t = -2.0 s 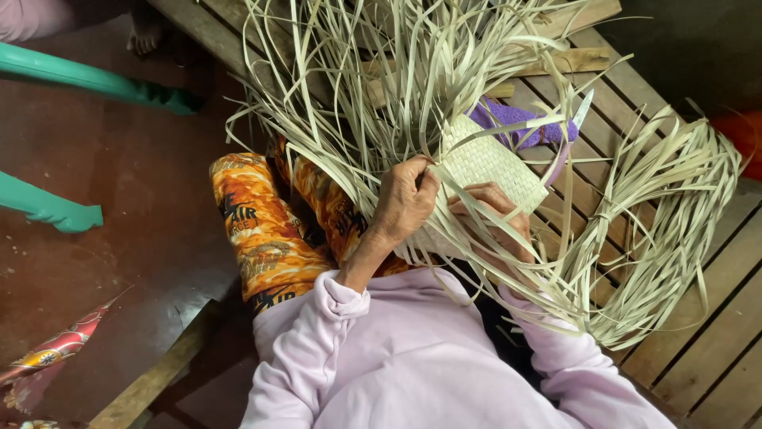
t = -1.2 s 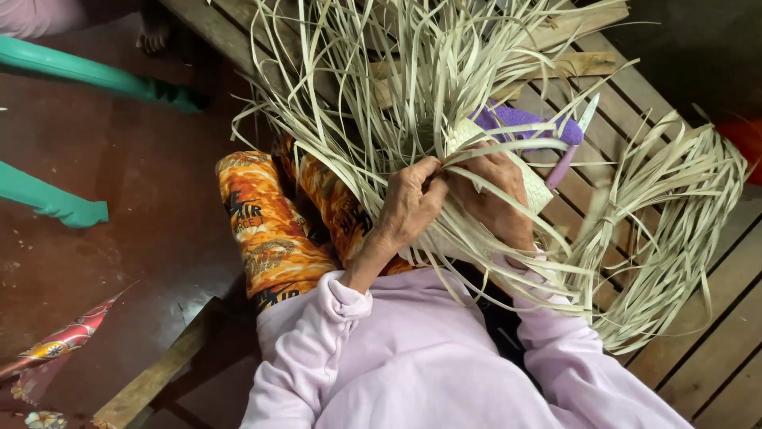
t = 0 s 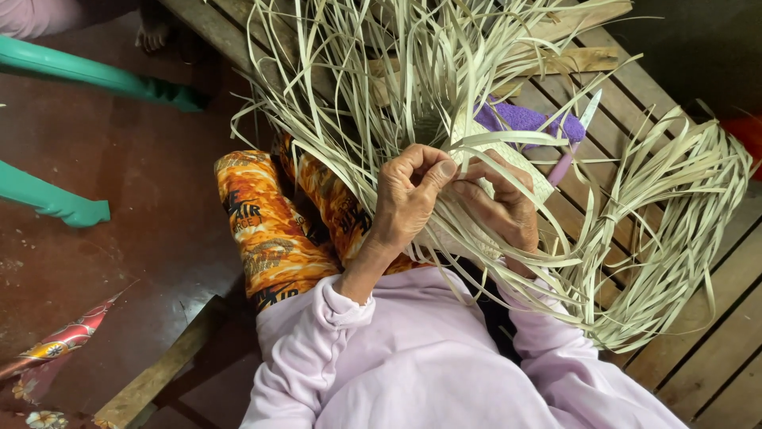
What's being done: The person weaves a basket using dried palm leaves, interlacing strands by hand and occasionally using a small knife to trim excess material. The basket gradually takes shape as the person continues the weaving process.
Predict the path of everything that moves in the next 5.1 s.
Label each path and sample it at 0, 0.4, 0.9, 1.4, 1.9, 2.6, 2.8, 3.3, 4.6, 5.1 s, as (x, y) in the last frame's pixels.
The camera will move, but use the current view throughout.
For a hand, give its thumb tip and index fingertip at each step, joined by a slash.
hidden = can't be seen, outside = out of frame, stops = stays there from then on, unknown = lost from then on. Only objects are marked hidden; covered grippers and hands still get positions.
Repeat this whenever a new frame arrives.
small knife with purple handle: (576, 137) (576, 137) (576, 137) (576, 137) (576, 137) (579, 133) (579, 131) (610, 146) (500, 202) (483, 194)
left hand: (454, 164)/(454, 169) (440, 153)/(444, 167) (417, 142)/(423, 157) (453, 163)/(458, 179) (435, 147)/(444, 158) (425, 148)/(432, 160) (422, 148)/(431, 160) (424, 152)/(431, 162) (431, 154)/(437, 166) (442, 151)/(451, 166)
right hand: (448, 185)/(454, 186) (456, 189)/(458, 191) (476, 185)/(474, 185) (470, 188)/(466, 186) (451, 192)/(449, 195) (554, 155)/(571, 155) (559, 159)/(572, 157) (586, 162)/(592, 159) (512, 211)/(509, 211) (490, 205)/(491, 208)

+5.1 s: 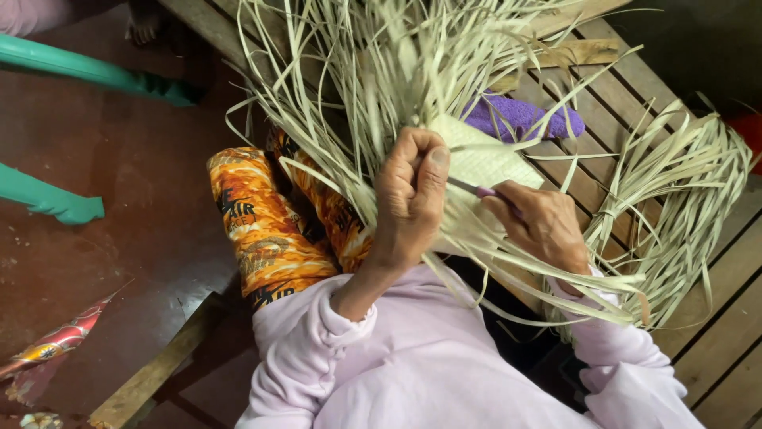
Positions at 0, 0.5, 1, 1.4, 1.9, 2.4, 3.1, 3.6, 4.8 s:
partly woven palm leaf basket: (464, 175) (463, 170) (462, 174) (478, 182) (468, 160) (472, 156) (473, 160) (476, 165) (474, 166)
small knife with purple handle: (480, 192) (532, 194) (573, 207) (626, 219) (555, 103) (621, 95) (682, 122) (577, 198) (555, 196)
left hand: (437, 150)/(446, 165) (432, 194)/(430, 208) (431, 142)/(437, 119) (495, 144)/(496, 147) (492, 183)/(502, 183) (520, 224)/(509, 185) (500, 180)/(498, 186) (477, 160)/(474, 169) (491, 172)/(487, 181)
right hand: (486, 202)/(488, 205) (545, 214)/(540, 202) (566, 213)/(570, 207) (615, 218)/(616, 218) (524, 150)/(517, 149) (566, 135)/(572, 137) (617, 154)/(613, 164) (584, 234)/(603, 208) (564, 224)/(583, 212)

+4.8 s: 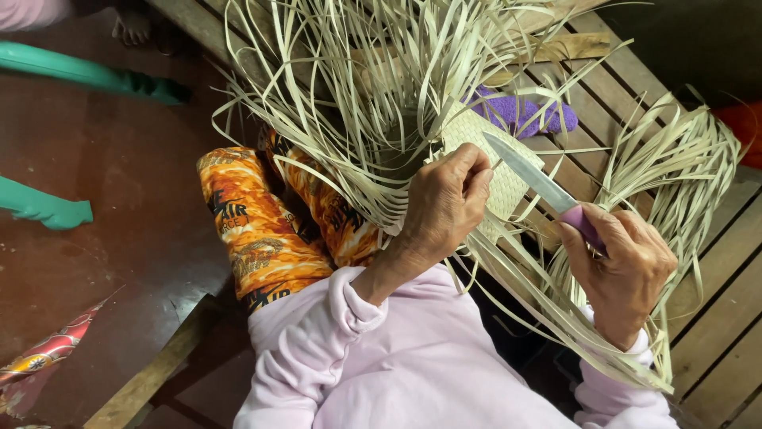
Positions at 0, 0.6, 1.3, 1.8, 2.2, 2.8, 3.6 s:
small knife with purple handle: (551, 194) (571, 180) (614, 131) (553, 166) stops
left hand: (486, 169)/(482, 179) (488, 206)/(512, 197) (481, 211)/(482, 217) (482, 216)/(483, 220) (483, 217)/(485, 220) (488, 166)/(482, 113) (448, 154)/(444, 153)
right hand: (559, 221)/(577, 208) (578, 203)/(582, 195) (624, 134)/(611, 155) (573, 147)/(581, 139) (524, 111)/(521, 105) (542, 117)/(537, 124) (688, 142)/(685, 139)

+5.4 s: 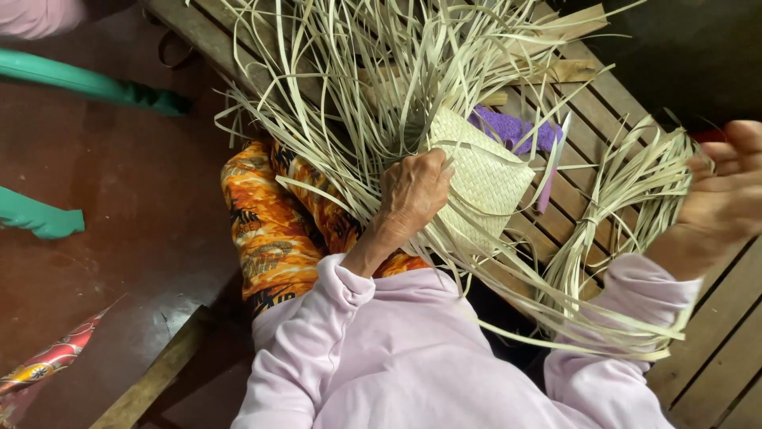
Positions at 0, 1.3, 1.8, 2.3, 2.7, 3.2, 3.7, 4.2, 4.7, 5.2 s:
partly woven palm leaf basket: (462, 179) (460, 180) (460, 185) (461, 188) (457, 202) (466, 224) (481, 219) (475, 219) stops
left hand: (451, 166)/(442, 171) (401, 114)/(408, 120) (398, 128)/(423, 139) (445, 156)/(449, 166) (447, 172)/(448, 188) (460, 204)/(460, 209) (466, 224)/(453, 217) (440, 206)/(433, 224) (423, 209)/(422, 221) (421, 226)/(425, 227)
right hand: outside/(737, 144) (684, 163)/(651, 168) (484, 169)/(483, 154) (459, 185)/(455, 174) (444, 197)/(450, 175) (460, 173)/(470, 145) (423, 290)/(416, 292) (308, 394)/(331, 383) (391, 301)/(387, 295) (430, 225)/(434, 218)

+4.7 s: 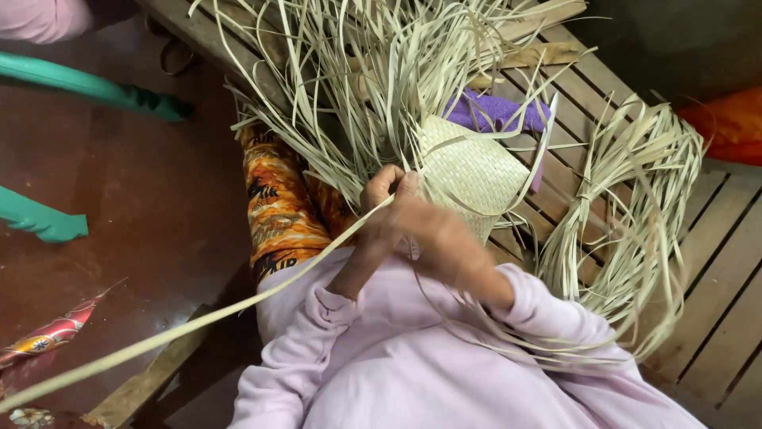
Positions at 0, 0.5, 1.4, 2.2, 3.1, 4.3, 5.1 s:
partly woven palm leaf basket: (455, 174) (453, 170) (451, 163) (453, 166) (452, 161) (445, 164) (444, 160)
left hand: (411, 176)/(410, 189) (407, 186)/(411, 187) (415, 180)/(424, 189) (422, 185)/(424, 191) (427, 170)/(430, 178) (431, 172)/(437, 174) (431, 170)/(436, 177)
right hand: (380, 250)/(375, 241) (415, 181)/(419, 174) (434, 195)/(422, 191) (437, 159)/(429, 155) (450, 184)/(442, 171) (477, 204)/(459, 202) (423, 164)/(431, 164)

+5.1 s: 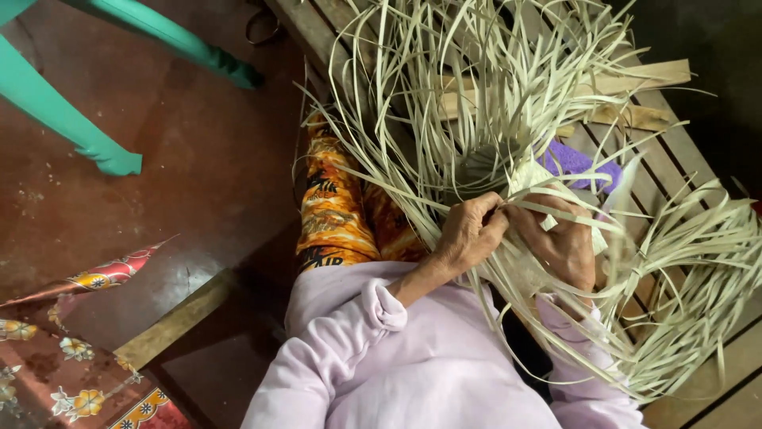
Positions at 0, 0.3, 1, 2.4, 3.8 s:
left hand: (506, 214)/(508, 222) (506, 213)/(504, 221) (496, 211)/(494, 218) (489, 220)/(491, 224) (513, 225)/(512, 223)
right hand: (502, 208)/(511, 210) (509, 233)/(515, 236) (487, 244)/(516, 184) (506, 228)/(508, 195) (520, 209)/(521, 208)

